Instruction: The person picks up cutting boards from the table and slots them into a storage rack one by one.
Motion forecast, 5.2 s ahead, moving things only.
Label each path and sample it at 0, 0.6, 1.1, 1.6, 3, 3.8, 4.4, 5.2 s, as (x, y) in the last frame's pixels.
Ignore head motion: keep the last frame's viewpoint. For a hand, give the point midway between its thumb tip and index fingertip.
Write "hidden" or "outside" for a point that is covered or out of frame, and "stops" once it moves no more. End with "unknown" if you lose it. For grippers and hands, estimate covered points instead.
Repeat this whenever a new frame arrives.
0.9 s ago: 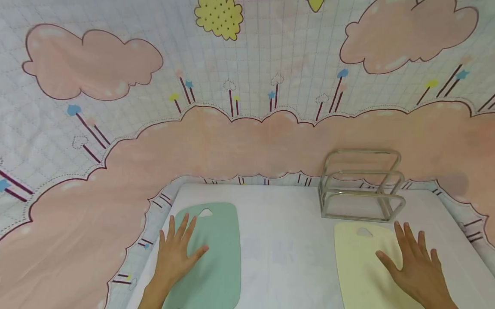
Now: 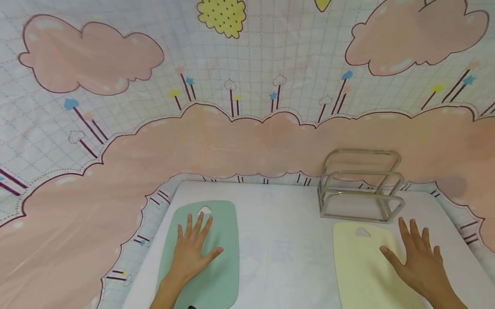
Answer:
left hand: (213, 231) (225, 230) (242, 232) (265, 230) (308, 209) (327, 201) (333, 203) (327, 207)
right hand: (387, 233) (389, 230) (388, 228) (396, 221) (400, 210) (398, 205) (397, 205) (391, 204)

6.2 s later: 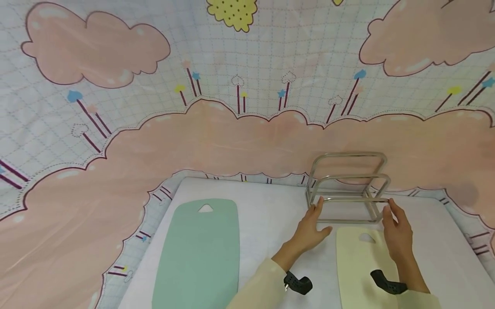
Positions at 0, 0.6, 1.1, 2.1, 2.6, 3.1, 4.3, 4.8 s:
metal wire storage rack: (347, 188) (341, 188) (334, 190) (320, 192) (317, 193) (312, 193) (302, 198) (299, 198)
left hand: (321, 211) (316, 215) (311, 218) (302, 222) (298, 224) (293, 226) (282, 231) (278, 231)
right hand: (384, 203) (378, 203) (371, 202) (356, 202) (352, 202) (347, 203) (335, 207) (331, 209)

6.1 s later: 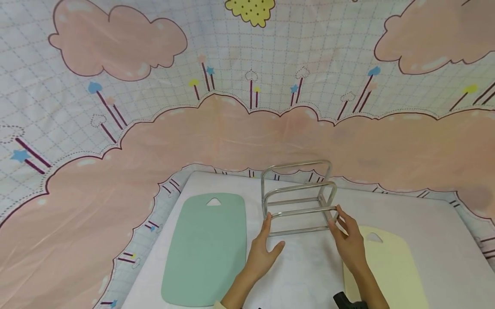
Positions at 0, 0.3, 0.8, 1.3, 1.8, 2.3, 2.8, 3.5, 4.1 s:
left hand: (271, 226) (267, 225) (262, 224) (259, 224) (257, 224) (254, 224) (212, 234) (169, 241) (162, 239)
right hand: (328, 214) (325, 217) (323, 222) (320, 230) (319, 232) (317, 237) (279, 250) (244, 257) (239, 253)

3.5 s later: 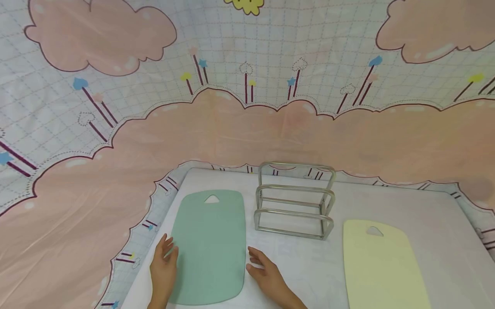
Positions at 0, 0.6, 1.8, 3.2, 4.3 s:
green cutting board: (206, 245) (206, 245) (205, 243) (202, 223) (200, 216)
left hand: (166, 240) (160, 238) (159, 236) (153, 219) (153, 214)
right hand: (242, 255) (237, 251) (242, 239) (240, 228) (240, 227)

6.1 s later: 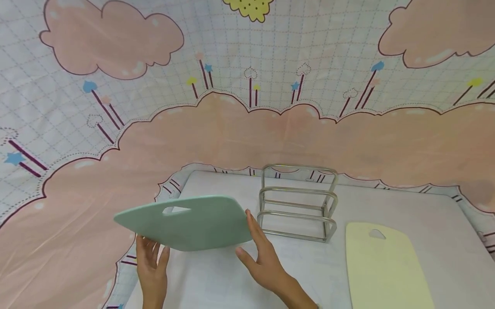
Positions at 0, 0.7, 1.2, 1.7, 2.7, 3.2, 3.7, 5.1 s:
green cutting board: (189, 223) (191, 216) (189, 214) (194, 198) (213, 178) (220, 176) (227, 176) (248, 171)
left hand: (150, 237) (146, 242) (146, 240) (151, 225) (170, 189) (177, 183) (183, 183) (203, 176)
right hand: (238, 230) (232, 202) (230, 197) (238, 184) (260, 168) (266, 170) (271, 170) (292, 167)

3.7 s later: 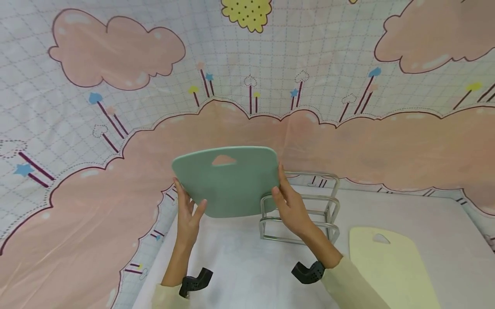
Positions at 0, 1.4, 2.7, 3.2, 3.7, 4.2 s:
green cutting board: (228, 181) (249, 177) (260, 176) (267, 175) (273, 175) (279, 176)
left hand: (185, 189) (205, 181) (216, 181) (221, 180) (227, 180) (232, 181)
right hand: (271, 175) (292, 172) (302, 171) (310, 170) (316, 173) (322, 175)

